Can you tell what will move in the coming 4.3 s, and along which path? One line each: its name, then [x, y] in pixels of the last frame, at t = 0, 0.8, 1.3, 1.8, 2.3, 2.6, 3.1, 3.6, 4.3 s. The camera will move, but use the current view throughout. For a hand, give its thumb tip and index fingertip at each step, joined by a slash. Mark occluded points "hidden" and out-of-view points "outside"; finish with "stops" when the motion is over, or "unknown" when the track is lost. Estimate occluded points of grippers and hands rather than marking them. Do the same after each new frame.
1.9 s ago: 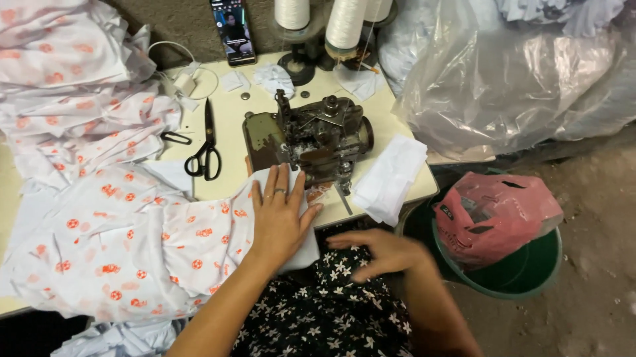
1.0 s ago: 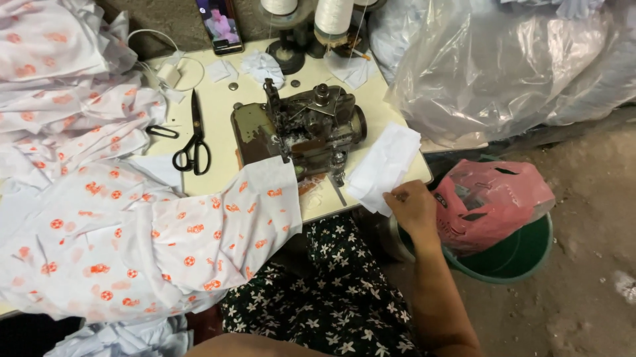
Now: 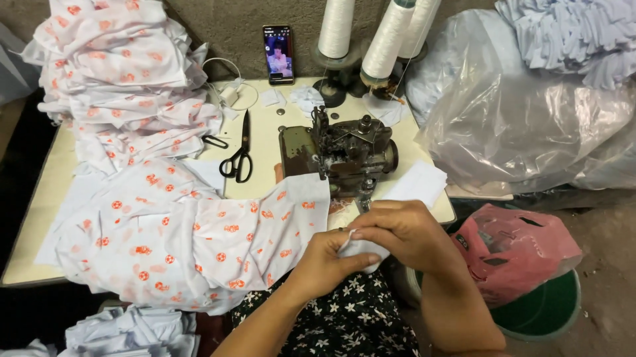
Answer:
white fabric strip: [364, 250] [317, 219] [323, 232] [328, 233] [314, 217] [316, 217] [329, 221] [325, 231] [328, 243]
left hand: [377, 260]/[374, 250] [298, 202]/[297, 205] [289, 213]/[292, 219] [308, 201]/[298, 204] [286, 177]/[284, 171] [294, 172]/[290, 167] [322, 171]/[317, 158] [315, 179]/[310, 168] [343, 210]/[328, 180]
right hand: [356, 235]/[349, 232] [349, 223]/[343, 226] [356, 244]/[341, 222] [356, 286]/[346, 268] [338, 266]/[337, 264] [341, 272]/[338, 269] [338, 276]/[337, 278] [335, 287]/[345, 294] [329, 281]/[330, 282]

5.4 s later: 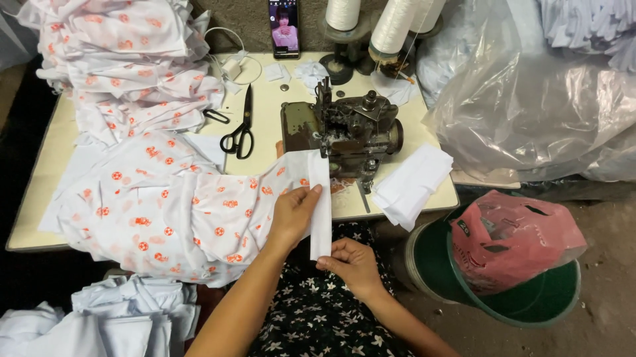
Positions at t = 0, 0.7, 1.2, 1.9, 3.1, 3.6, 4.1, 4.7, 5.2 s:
white fabric strip: [321, 206] [319, 205] [320, 206] [320, 208] [317, 206] [319, 205] [325, 206] [318, 193] [313, 182]
left hand: [318, 188]/[314, 206] [326, 217]/[330, 218] [324, 249]/[333, 257] [319, 203]/[318, 220] [315, 193]/[322, 208] [332, 227]/[331, 236] [323, 197]/[331, 177] [324, 189]/[329, 180] [320, 183]/[325, 175]
right hand: [320, 261]/[323, 254] [318, 258]/[332, 253] [319, 193]/[305, 187] [321, 254]/[316, 250] [319, 262]/[316, 256] [340, 207]/[328, 201] [324, 234]/[317, 224] [338, 186]/[327, 182] [337, 185]/[328, 183]

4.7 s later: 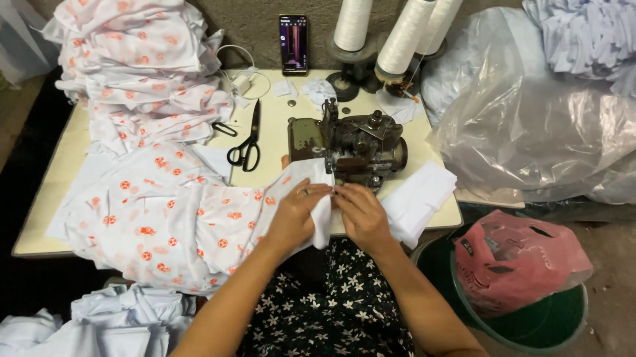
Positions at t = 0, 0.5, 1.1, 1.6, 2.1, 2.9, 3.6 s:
white fabric strip: [322, 206] [318, 194] [324, 177] [324, 175] [323, 173] [321, 157] [316, 145]
left hand: [329, 202]/[333, 193] [324, 196]/[329, 188] [335, 202]/[335, 189] [323, 191]/[334, 187] [327, 206]/[334, 195] [327, 190]/[332, 188] [330, 182]/[329, 181]
right hand: [342, 199]/[332, 195] [342, 199]/[333, 197] [344, 199]/[334, 197] [345, 203]/[332, 197] [344, 200]/[333, 194] [346, 197]/[333, 193] [352, 235]/[356, 214]

